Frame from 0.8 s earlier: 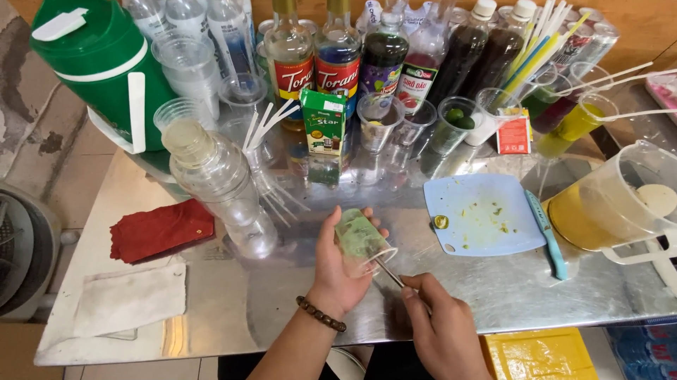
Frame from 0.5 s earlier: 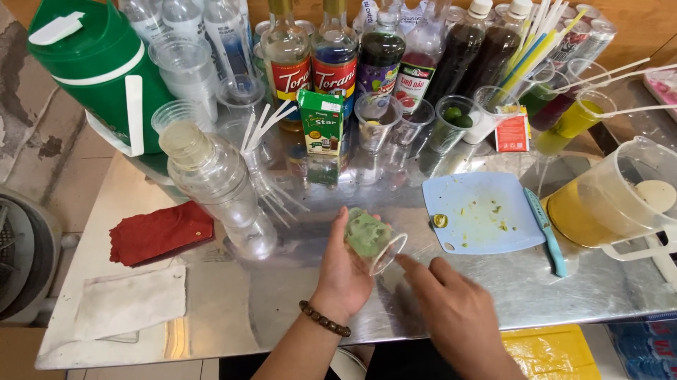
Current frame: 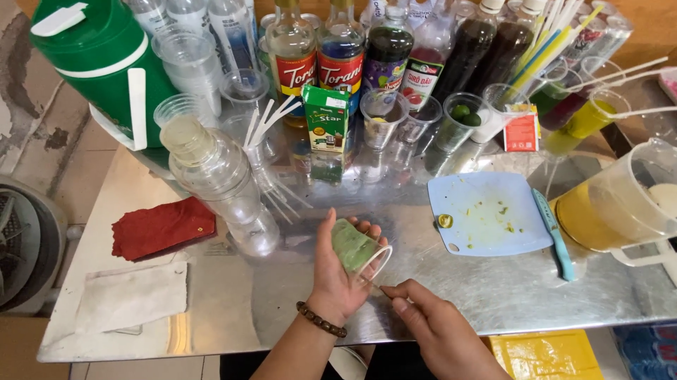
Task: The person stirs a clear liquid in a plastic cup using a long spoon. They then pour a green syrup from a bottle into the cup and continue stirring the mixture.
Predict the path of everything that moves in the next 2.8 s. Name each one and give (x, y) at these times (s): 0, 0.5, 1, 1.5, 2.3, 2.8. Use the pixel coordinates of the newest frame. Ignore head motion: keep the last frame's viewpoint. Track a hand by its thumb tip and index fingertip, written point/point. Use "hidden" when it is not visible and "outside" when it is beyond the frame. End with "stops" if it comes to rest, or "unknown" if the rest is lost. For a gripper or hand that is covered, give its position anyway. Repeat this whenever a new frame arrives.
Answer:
long metal spoon: (376, 285) (402, 266) (377, 288) (388, 279) (389, 275) (370, 292)
left hand: (333, 210)/(352, 223) (341, 217)/(356, 209) (346, 216)/(349, 212) (339, 218)/(354, 218) (340, 214)/(347, 220) (326, 211)/(337, 219)
right hand: (396, 301)/(383, 301) (422, 290)/(408, 267) (393, 309)/(383, 300) (403, 303)/(394, 284) (405, 301)/(399, 291) (387, 308)/(389, 319)

